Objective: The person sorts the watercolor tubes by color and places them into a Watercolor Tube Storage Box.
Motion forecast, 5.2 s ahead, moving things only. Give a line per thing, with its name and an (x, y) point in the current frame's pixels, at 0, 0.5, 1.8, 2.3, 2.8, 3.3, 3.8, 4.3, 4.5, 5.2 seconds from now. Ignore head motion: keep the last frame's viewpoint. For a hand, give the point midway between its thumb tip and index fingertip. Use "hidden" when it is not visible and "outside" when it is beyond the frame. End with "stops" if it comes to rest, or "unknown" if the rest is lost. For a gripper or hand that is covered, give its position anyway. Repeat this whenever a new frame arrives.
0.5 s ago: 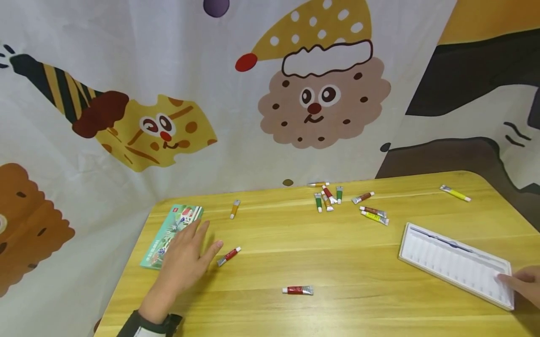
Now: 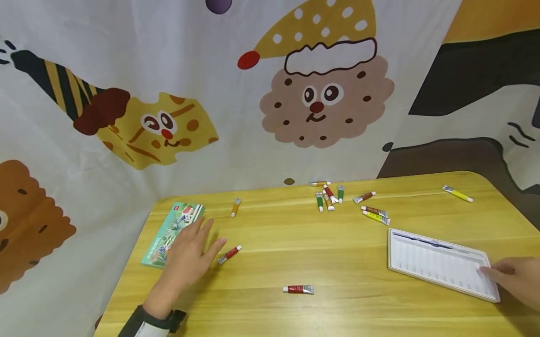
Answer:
white plastic paint tray: hidden (416, 258) (357, 246) (343, 244) (329, 244) (318, 244) (313, 245) stops
left hand: (220, 230) (228, 229) (249, 235) (261, 243) (267, 249) (275, 249) (276, 258) (274, 261) (275, 255) (297, 291)

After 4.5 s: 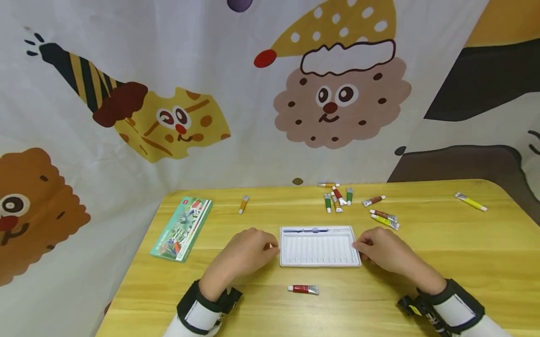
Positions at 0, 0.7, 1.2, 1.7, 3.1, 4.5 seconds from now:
red paint tube: (303, 289) (303, 289) (305, 291) (301, 290) (287, 248) (287, 249)
left hand: (282, 253) (303, 291) (304, 298) (299, 296) (288, 251) (287, 254)

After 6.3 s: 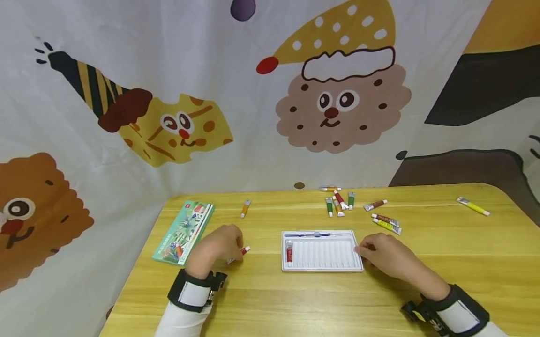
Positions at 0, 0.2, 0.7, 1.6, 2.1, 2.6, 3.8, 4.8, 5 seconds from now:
red paint tube: (241, 253) (242, 253) (240, 251) (247, 246) (247, 242) (264, 238) (295, 249) (296, 252) (296, 254)
left hand: (241, 256) (241, 257) (241, 246) (246, 249) (248, 247) (268, 243) (297, 256) stops

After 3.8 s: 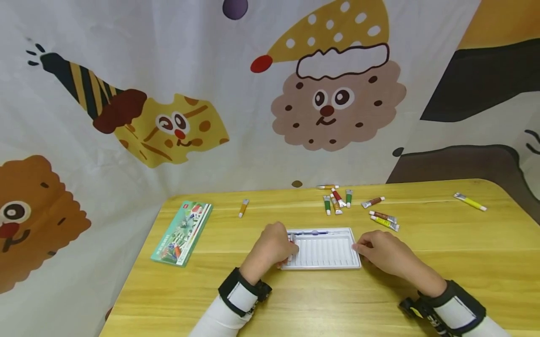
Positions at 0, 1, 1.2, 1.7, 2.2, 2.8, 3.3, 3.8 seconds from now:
right hand: (359, 252) (359, 252) (359, 253) (359, 252) (359, 252) (359, 252) (359, 249) (351, 208)

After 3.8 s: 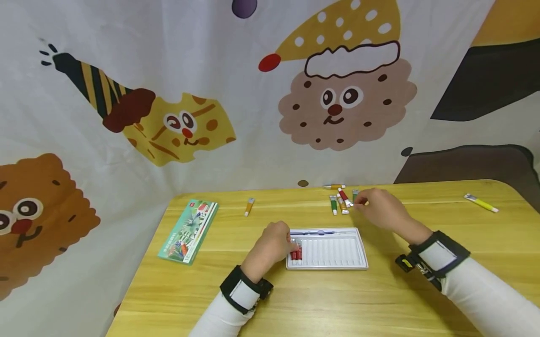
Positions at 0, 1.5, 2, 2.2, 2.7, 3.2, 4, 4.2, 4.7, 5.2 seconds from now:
red paint tube: (344, 197) (341, 196) (347, 193) (341, 190) (317, 219) (307, 240) (301, 243) (300, 242) (302, 246) (304, 248)
left hand: (296, 250) (294, 235) (293, 227) (298, 222) (306, 212) (314, 241) (306, 246) (303, 247) (303, 251) (305, 258)
right hand: (358, 209) (348, 206) (354, 198) (350, 196) (334, 218) (324, 234) (364, 240) (366, 248) stops

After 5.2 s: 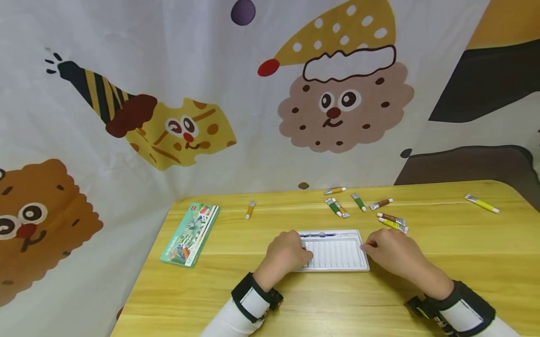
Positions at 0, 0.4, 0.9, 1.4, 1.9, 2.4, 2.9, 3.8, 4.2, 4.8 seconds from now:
ochre paint tube: (251, 210) (251, 210) (251, 210) (251, 210) (251, 210) (251, 210) (252, 209) (254, 209) (261, 209) (283, 217)
left hand: (306, 260) (309, 260) (306, 258) (305, 259) (306, 259) (299, 233) (267, 206) (253, 216) (263, 215) (286, 224)

